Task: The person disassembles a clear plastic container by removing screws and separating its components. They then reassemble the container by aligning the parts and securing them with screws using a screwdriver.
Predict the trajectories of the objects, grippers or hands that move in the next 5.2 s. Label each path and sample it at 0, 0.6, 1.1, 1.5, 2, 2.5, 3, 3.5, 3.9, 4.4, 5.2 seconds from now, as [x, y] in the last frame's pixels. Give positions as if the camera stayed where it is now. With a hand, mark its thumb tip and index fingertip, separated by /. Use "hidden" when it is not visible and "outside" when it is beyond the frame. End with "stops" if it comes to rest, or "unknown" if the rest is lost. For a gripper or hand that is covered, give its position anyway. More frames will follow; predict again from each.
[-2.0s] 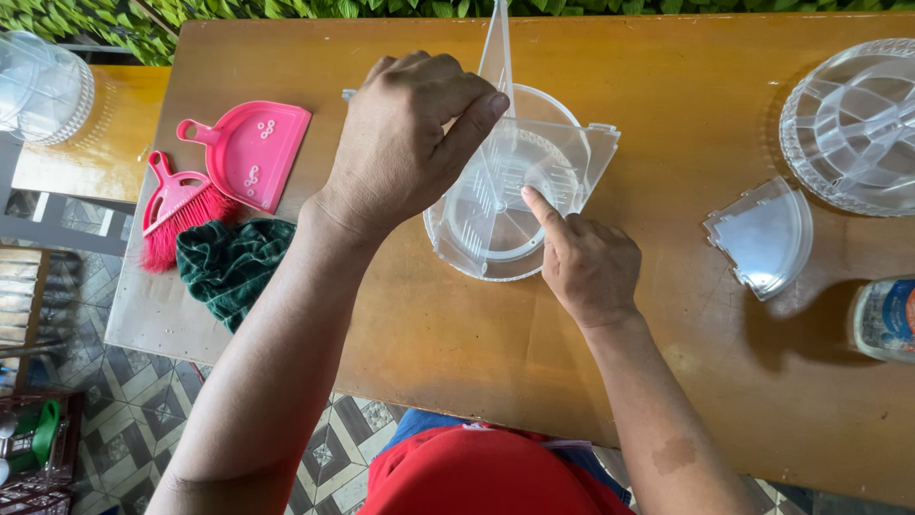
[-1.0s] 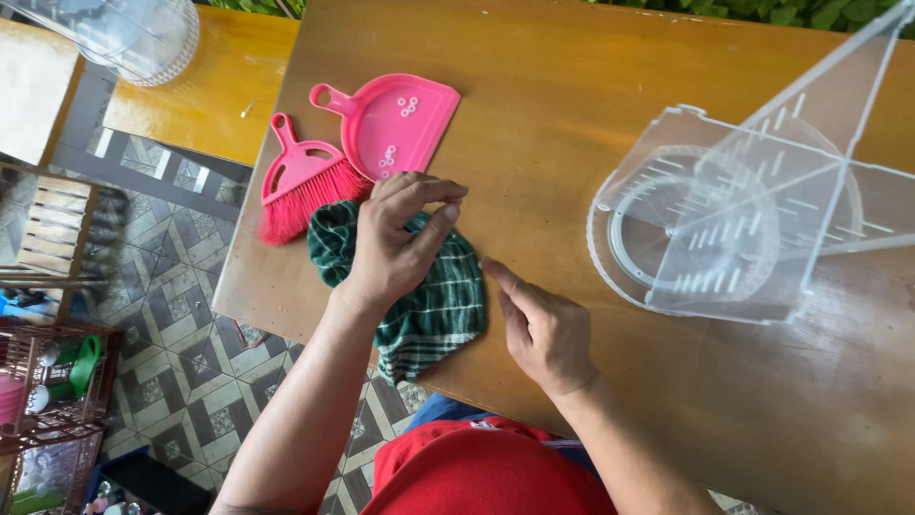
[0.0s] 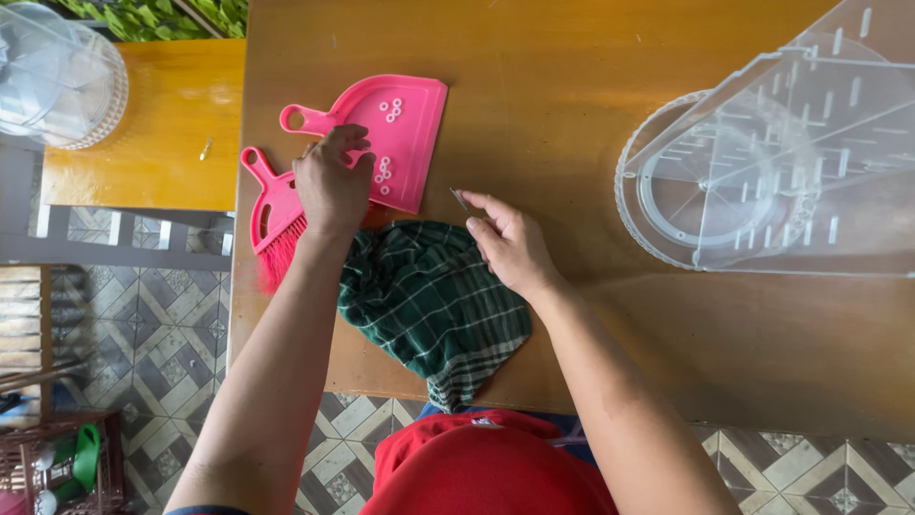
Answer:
clear plastic organizer body with cross dividers and round base: [772, 172] [772, 172] [772, 172] [772, 172] [764, 138] [777, 137] outside outside outside outside [902, 130]
yellow and black screwdriver: [466, 206] [474, 213] [710, 246] outside outside outside [893, 240] outside outside outside outside
clear quarter-circle shelf: [863, 101] [863, 101] [863, 101] [863, 101] [863, 101] [879, 150] [862, 176] outside outside outside outside
clear round spoked turntable ring: [708, 183] [708, 183] [708, 183] [708, 183] [715, 179] [731, 184] [834, 179] [851, 180] [851, 180] [851, 180] [880, 254]
left hand: [371, 160]/[363, 135] [377, 181]/[376, 156] [507, 219]/[502, 192] [784, 294]/[776, 217] [778, 230]/[773, 184] [696, 219]/[708, 173] outside outside outside [847, 263]/[808, 213] [755, 204]/[772, 197]
right hand: [471, 222]/[461, 196] [477, 228]/[468, 217] [603, 288]/[588, 286] outside outside/[897, 141] outside/[875, 168] [866, 204]/[859, 200] outside outside [910, 186]/outside outside

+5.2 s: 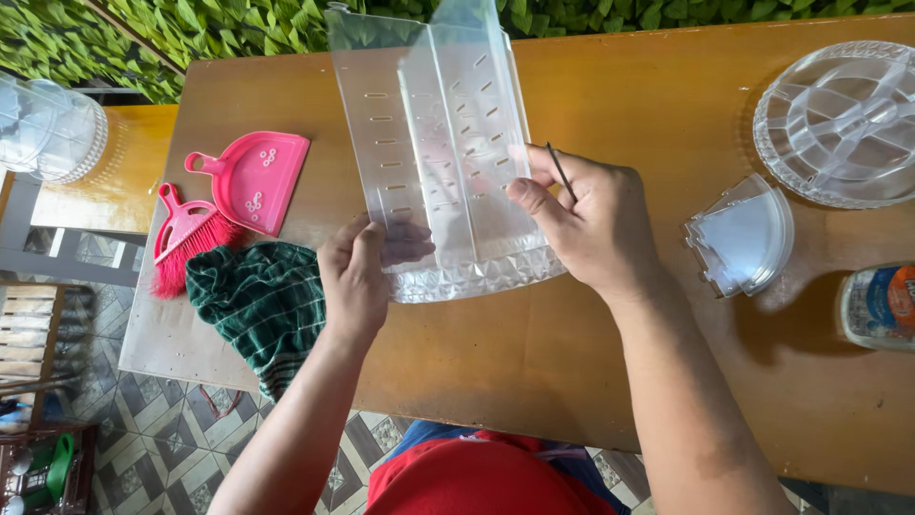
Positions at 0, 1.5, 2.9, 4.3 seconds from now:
clear plastic organizer body with cross dividers and round base: [446, 172] [423, 226] [409, 215] [403, 234]
yellow and black screwdriver: [566, 183] [658, 291] [462, 136] [366, 123]
clear round spoked turntable ring: [472, 275] [421, 209] [400, 202] [396, 205]
left hand: [374, 224]/[404, 222] [271, 195]/[326, 176] [386, 237]/[397, 207] [401, 241]/[406, 197]
right hand: [517, 189]/[520, 152] [667, 279]/[660, 240] [430, 112]/[464, 107] [322, 149]/[341, 103]

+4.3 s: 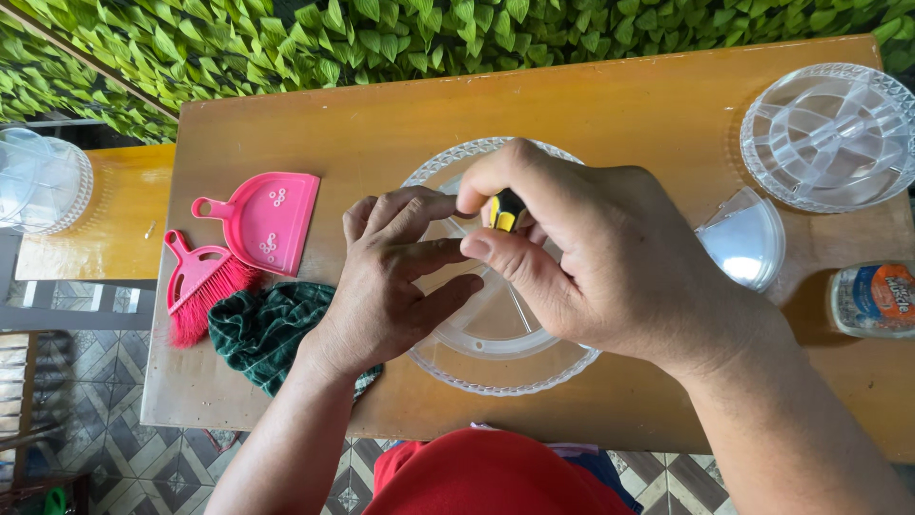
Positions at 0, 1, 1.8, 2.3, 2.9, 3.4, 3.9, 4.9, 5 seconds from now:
yellow and black screwdriver: [503, 217] hidden [470, 241] [473, 232] [512, 263] [524, 209] [494, 217] [654, 385] [636, 399]
left hand: [477, 291]/[481, 251] [462, 250]/[487, 222] [483, 247]/[472, 210] [482, 239]/[485, 200] [487, 231]/[494, 205] [499, 236]/[495, 195] [490, 237]/[489, 193] [453, 283]/[431, 185] [457, 343]/[426, 192]
right hand: [461, 241]/[480, 202] [459, 224]/[366, 126] [434, 254]/[421, 201] [466, 198]/[429, 159] [492, 202]/[446, 186] [499, 215]/[494, 153] [483, 232]/[439, 142] [623, 248]/[615, 238] [582, 282]/[589, 263]

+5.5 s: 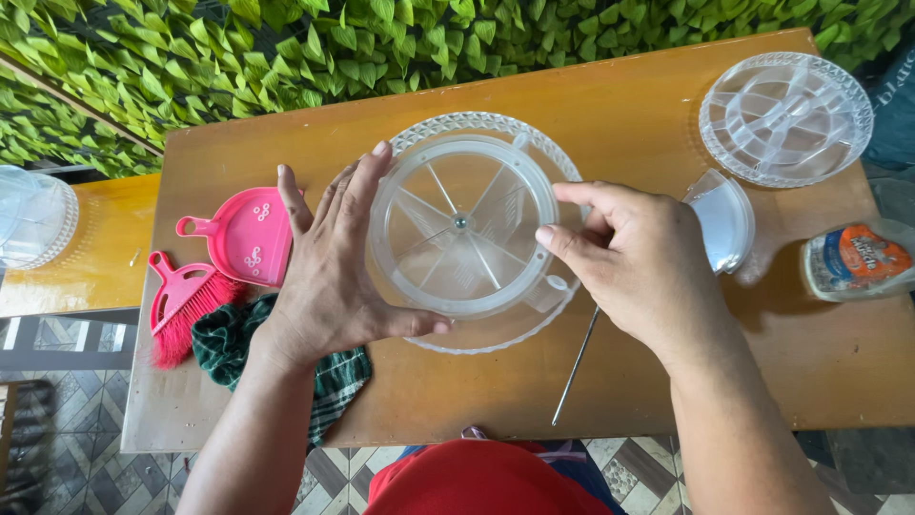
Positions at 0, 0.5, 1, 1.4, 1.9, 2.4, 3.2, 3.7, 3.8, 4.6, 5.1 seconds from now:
yellow and black screwdriver: [590, 329] [583, 324] [623, 322] [590, 289] [554, 346] [560, 332] [591, 374] outside [330, 513] [284, 347] [272, 302]
clear round spoked turntable ring: [460, 223] [474, 243] [477, 235] [476, 229] [470, 224] [467, 227] [431, 262] [273, 401] [250, 403] [265, 325] [154, 331]
small metal screw: [460, 223] [474, 243] [476, 235] [474, 230] [470, 229] [466, 227] [423, 267] [260, 413] [237, 416] hidden hidden
left hand: [451, 335]/[375, 146] [477, 358]/[379, 186] [466, 341]/[373, 191] [461, 345]/[404, 166] [479, 344]/[414, 167] [477, 345]/[393, 167] [397, 371]/[263, 215] [217, 398]/[256, 363] [201, 404]/[242, 366] [225, 335]/[241, 312] [110, 353]/[124, 333]
right hand: [543, 236]/[554, 190] [552, 214]/[549, 163] [555, 232]/[570, 125] [588, 159]/[592, 118] [471, 244]/[463, 224] [483, 207]/[483, 203] [530, 237]/[533, 200] [299, 403]/[315, 355] [267, 406]/[278, 356] [249, 336]/[245, 334] [242, 260]/[249, 258]

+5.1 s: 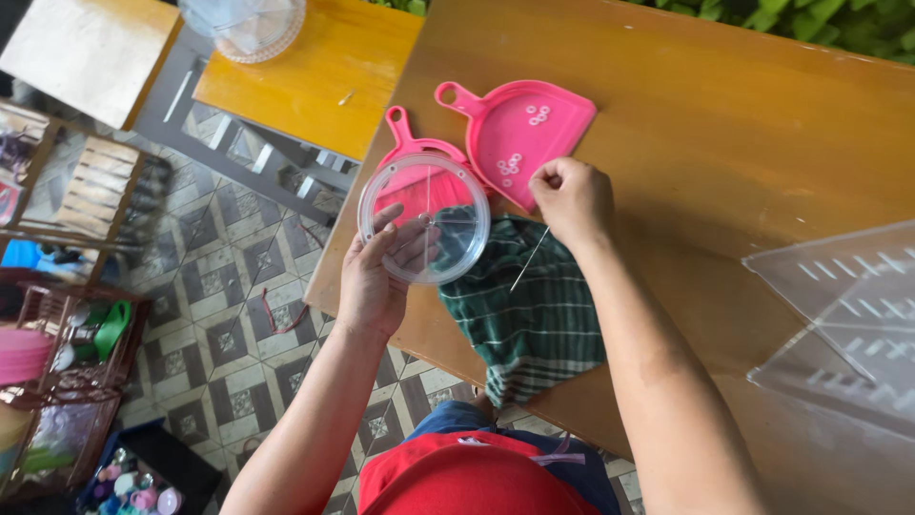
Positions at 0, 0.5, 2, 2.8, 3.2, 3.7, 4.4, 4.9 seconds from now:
clear plastic organizer body with cross dividers and round base: [851, 315] [851, 315] outside outside outside stops
yellow and black screwdriver: [540, 240] [566, 266] outside outside outside outside outside outside
clear round spoked turntable ring: [425, 219] [460, 205] outside outside stops
left hand: [388, 227]/[399, 208] [435, 221]/[437, 192] [884, 348]/[858, 328] [844, 317]/[835, 313] outside outside outside outside
right hand: [533, 179]/[538, 179] [584, 186]/[580, 186] outside outside outside unknown

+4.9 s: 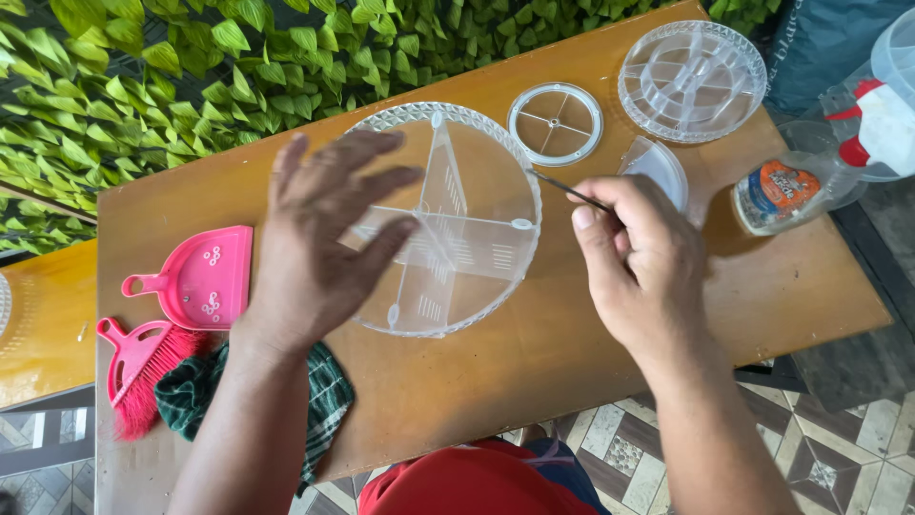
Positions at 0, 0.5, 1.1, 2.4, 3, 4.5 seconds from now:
clear plastic organizer body with cross dividers and round base: [433, 226] [441, 223] [424, 199] [412, 215] [416, 212] [397, 211]
yellow and black screwdriver: [586, 200] [573, 241] [516, 95] [483, 112] [537, 271] [494, 237]
left hand: [401, 229]/[401, 175] [362, 235]/[363, 213] [365, 280]/[361, 265] [337, 320]/[338, 293] [375, 307]/[366, 265] [462, 263]/[485, 231]
right hand: [581, 211]/[581, 193] [541, 235]/[539, 226] [487, 125]/[482, 129] [483, 148]/[481, 127] [499, 262]/[508, 259] [526, 242]/[544, 256]

